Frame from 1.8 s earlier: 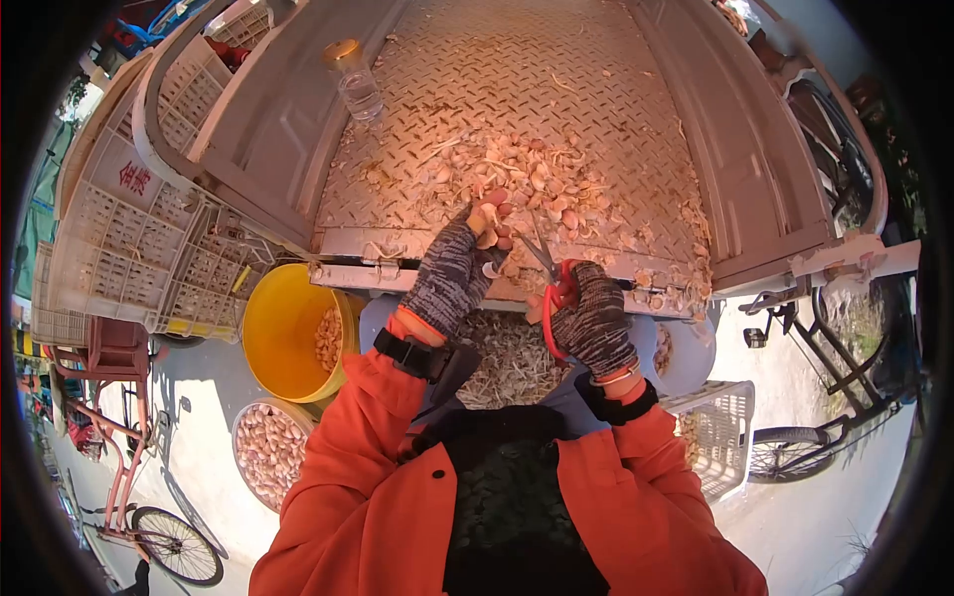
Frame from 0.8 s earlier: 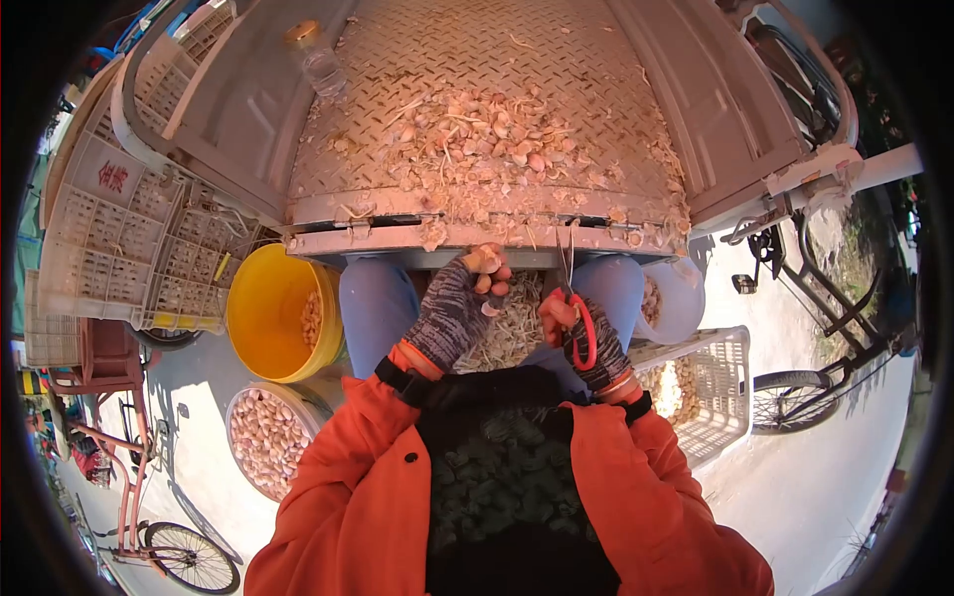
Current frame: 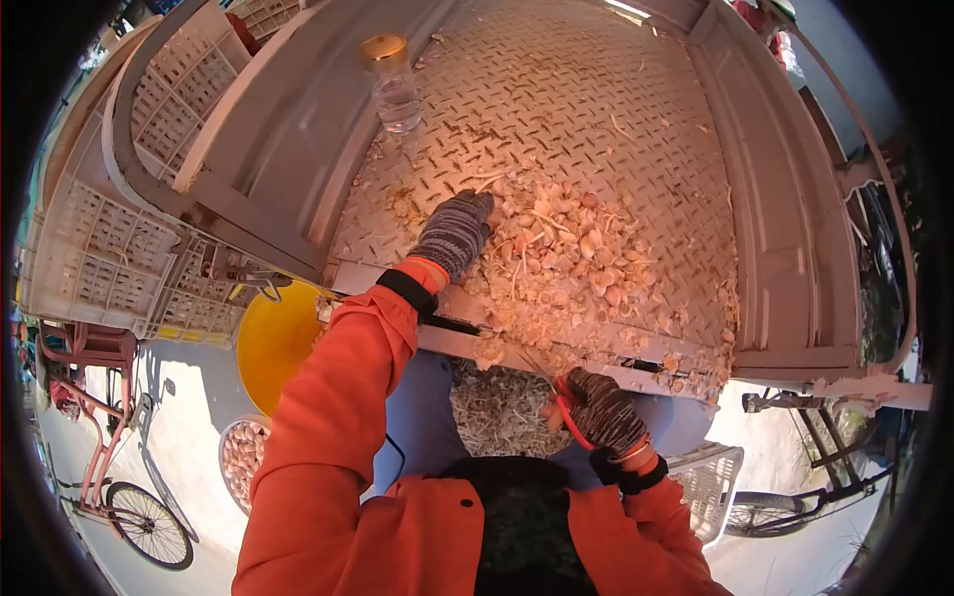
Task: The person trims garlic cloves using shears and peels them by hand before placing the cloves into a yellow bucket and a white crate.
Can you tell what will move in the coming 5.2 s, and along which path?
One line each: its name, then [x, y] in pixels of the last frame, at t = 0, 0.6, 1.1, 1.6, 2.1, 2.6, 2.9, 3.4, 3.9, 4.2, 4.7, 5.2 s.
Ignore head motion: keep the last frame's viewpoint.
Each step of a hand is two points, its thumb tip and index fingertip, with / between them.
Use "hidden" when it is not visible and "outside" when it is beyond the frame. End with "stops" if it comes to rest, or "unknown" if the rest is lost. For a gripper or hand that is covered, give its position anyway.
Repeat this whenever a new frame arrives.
red-handled shears: [555, 386] [511, 182] [519, 162] [591, 176] [553, 258] [505, 168] [479, 163] [623, 240] [627, 332] [589, 367] [562, 380] [608, 320]
handful of garlic cloves: hidden hidden hidden [474, 234] [500, 267] hidden hidden hidden hidden hidden hidden hidden
handful of garlic cloves: hidden hidden hidden hidden hidden hidden hidden [518, 252] [542, 333] [527, 359] [515, 365] hidden
left hand: [485, 224]/[482, 197] [467, 220]/[475, 193] [469, 219]/[477, 200] [480, 209]/[497, 220] [497, 257]/[507, 259] [297, 373]/[279, 359] [389, 298]/[392, 280] [520, 259]/[514, 243] [528, 325]/[538, 317] [526, 353]/[538, 340] [514, 359]/[524, 346] [519, 251]/[526, 241]
right hand: [552, 406]/[563, 391] [518, 201]/[523, 184] [521, 187]/[530, 170] [571, 208]/[571, 196] [551, 289]/[558, 260] [512, 181]/[523, 171] [489, 172]/[499, 162] [602, 266]/[607, 252] [576, 364]/[582, 340] [587, 389]/[601, 357] [558, 395]/[561, 396] [597, 329]/[597, 333]

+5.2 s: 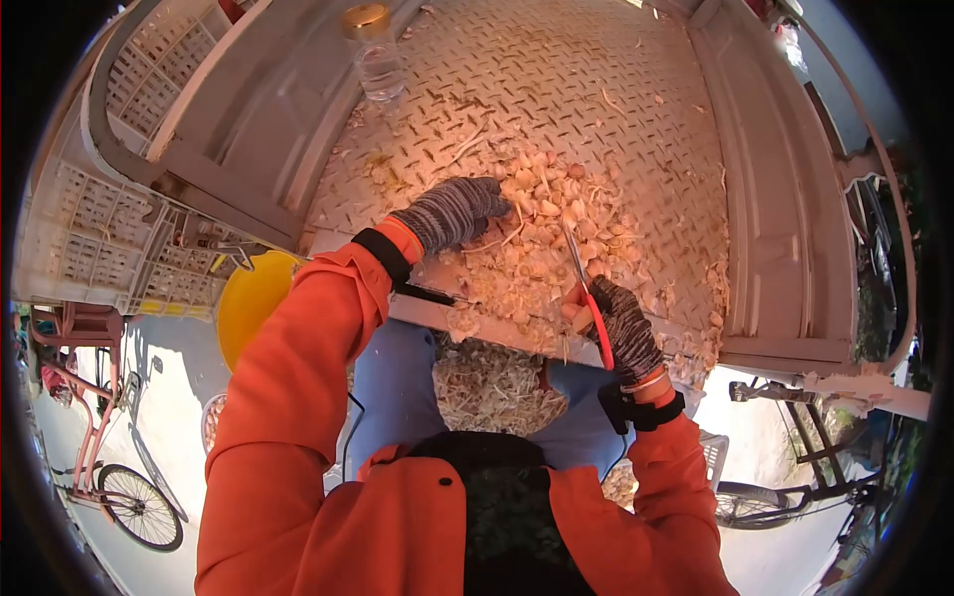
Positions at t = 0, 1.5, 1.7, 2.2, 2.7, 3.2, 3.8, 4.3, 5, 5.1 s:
red-handled shears: [587, 294] [531, 374] [534, 290] [462, 385] [589, 255] [517, 214] [594, 322] [492, 208] [574, 377] [574, 389]
handful of garlic cloves: hidden [401, 376] [273, 325] hidden hidden hidden hidden hidden hidden hidden
handful of garlic cloves: hidden hidden hidden hidden hidden hidden hidden [428, 275] [518, 369] [528, 376]
left hand: [497, 220]/[504, 210] [400, 366]/[408, 379] [274, 323]/[277, 322] [459, 243]/[476, 225] [521, 224]/[523, 213] [486, 216]/[481, 202] [505, 253]/[512, 231] [429, 263]/[441, 254] [527, 369]/[535, 347] [531, 379]/[535, 354]
right hand: [575, 303]/[575, 306] [514, 401]/[525, 408] [534, 313]/[551, 287] [481, 396]/[478, 363] [580, 286]/[593, 256] [524, 235]/[529, 211] [586, 337]/[593, 324] [510, 228]/[512, 199] [570, 399]/[593, 369] [574, 412]/[594, 388]

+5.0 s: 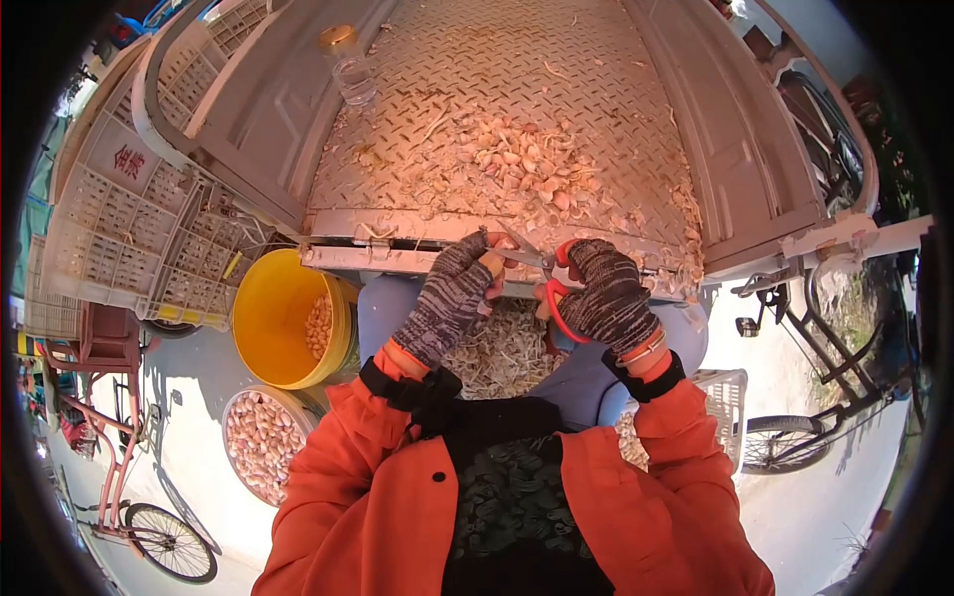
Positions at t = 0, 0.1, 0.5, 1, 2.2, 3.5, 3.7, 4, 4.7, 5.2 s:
red-handled shears: [547, 265] [550, 276] [517, 266] [418, 167] [699, 336] [620, 258] [598, 244] [585, 242] [587, 302] [610, 189]
handful of garlic cloves: [495, 262] [505, 269] [438, 278] [291, 293] hidden hidden hidden hidden hidden hidden
handful of garlic cloves: hidden hidden hidden hidden hidden [553, 175] [548, 182] [560, 204] [511, 210] [541, 177]
left hand: [501, 256]/[507, 245] [507, 267]/[509, 253] [439, 267]/[452, 260] [293, 288]/[294, 284] [543, 186]/[548, 165] [551, 192]/[552, 174] [554, 188]/[554, 176] [560, 212]/[562, 193] [505, 203]/[513, 197] [538, 163]/[555, 161]
right hand: [549, 287]/[563, 256] [555, 298]/[569, 273] [502, 276]/[509, 275] [434, 183]/[438, 169] [686, 325]/[700, 314] [615, 275]/[623, 256] [594, 269]/[608, 242] [582, 266]/[594, 251] [593, 307]/[602, 302] [598, 201]/[601, 187]

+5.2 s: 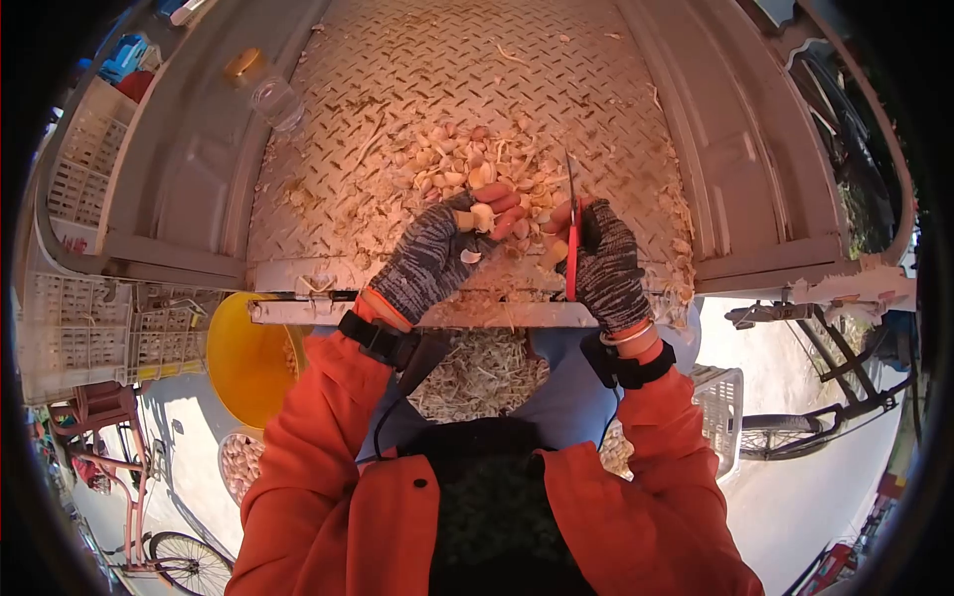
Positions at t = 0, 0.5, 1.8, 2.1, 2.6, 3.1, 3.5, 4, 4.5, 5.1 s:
red-handled shears: [575, 219] [595, 337] [555, 222] [573, 228] [551, 312] [606, 301] [570, 201] [554, 187] [566, 335] [560, 177]
handful of garlic cloves: [481, 218] [570, 328] [512, 218] [510, 240] [505, 297] [451, 269] [473, 253] [500, 234] [508, 335] [500, 232]
left hand: [474, 204]/[502, 190] [573, 331]/[585, 297] [509, 235]/[511, 204] [501, 225]/[501, 190] [497, 284]/[516, 267] [453, 256]/[471, 237] [524, 229]/[531, 207] [495, 223]/[505, 211] [508, 329]/[520, 323] [497, 231]/[503, 228]
right hand: [559, 237]/[564, 216] [577, 337]/[598, 317] [555, 241]/[563, 220] [568, 250]/[578, 222] [550, 337]/[565, 309] [592, 300]/[584, 302] [575, 218]/[581, 196] [541, 211]/[551, 193] [566, 359]/[582, 329] [572, 195]/[574, 174]

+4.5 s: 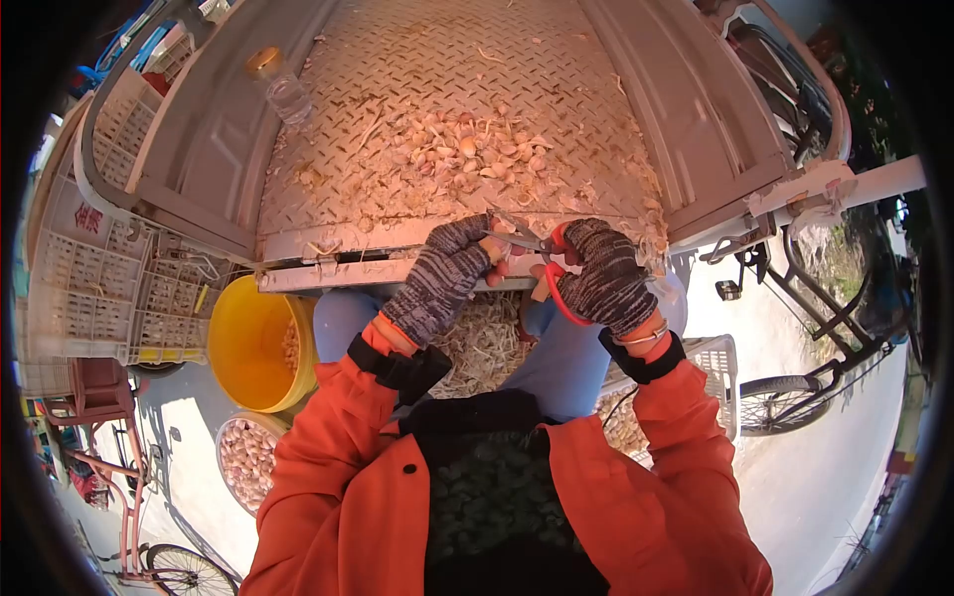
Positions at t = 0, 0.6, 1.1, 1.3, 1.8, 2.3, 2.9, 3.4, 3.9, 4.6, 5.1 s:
red-handled shears: [547, 250] [535, 145] [588, 155] [520, 159] [538, 132] [503, 207] [509, 221] [519, 259] [543, 170] [513, 166] [511, 153]
handful of garlic cloves: [496, 247] [486, 182] [503, 163] [491, 221] [475, 205] [490, 233] [484, 248] [473, 255] [266, 317] hidden hidden
left hand: [496, 240]/[506, 239] [483, 179]/[488, 180] [507, 167]/[505, 171] [479, 193]/[497, 203] [473, 187]/[486, 189] [481, 220]/[494, 225] [480, 234]/[494, 224] [470, 244]/[474, 228] [259, 300]/[263, 289] [436, 191]/[438, 171] [443, 183]/[455, 186]
right hand: [550, 273]/[560, 245] [545, 158]/[547, 142] [578, 172]/[582, 162] [526, 170]/[532, 156] [527, 149]/[538, 145] [510, 216]/[517, 191] [506, 237]/[518, 209] [523, 285]/[533, 261] [536, 188]/[542, 172] [517, 185]/[523, 165] [514, 168]/[517, 151]

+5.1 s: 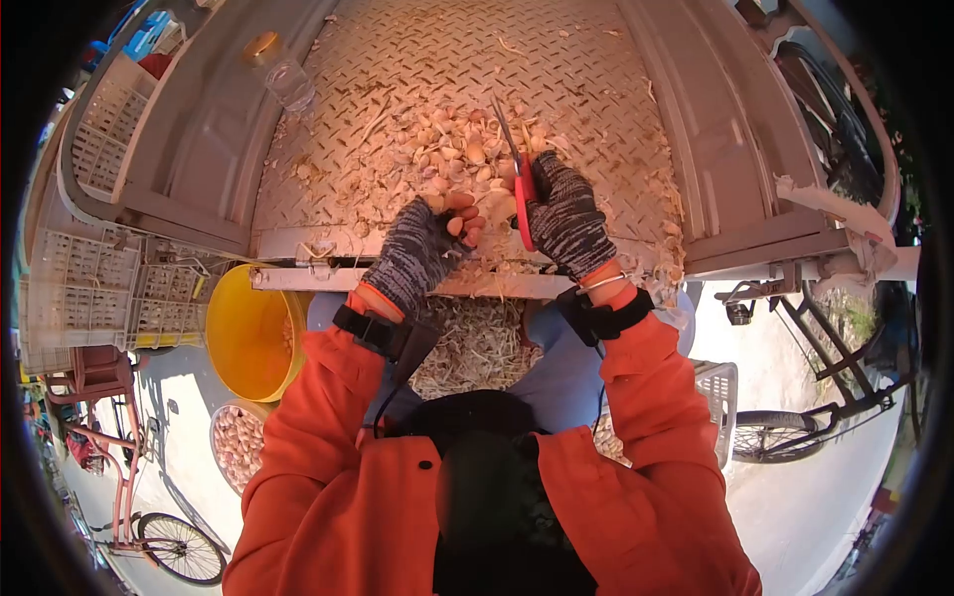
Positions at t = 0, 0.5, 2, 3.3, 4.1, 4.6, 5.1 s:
red-handled shears: [520, 168] [504, 165] [718, 462] [569, 173] [537, 240] [597, 238] [484, 141]
handful of garlic cloves: [453, 221] hidden [248, 359] hidden hidden hidden hidden
garlic clove: hidden hidden hidden hidden [476, 223] [494, 260] hidden
left hand: [443, 195]/[457, 198] [461, 227]/[472, 212] [239, 340]/[245, 345] [474, 180]/[479, 154] [464, 216]/[481, 223] [482, 243]/[496, 261] [447, 185]/[459, 179]
right hand: [523, 187]/[528, 167] [508, 186]/[513, 164] [722, 459]/[729, 456] [563, 184]/[567, 168] [535, 262]/[554, 228] [574, 253]/[574, 252] [496, 149]/[499, 134]

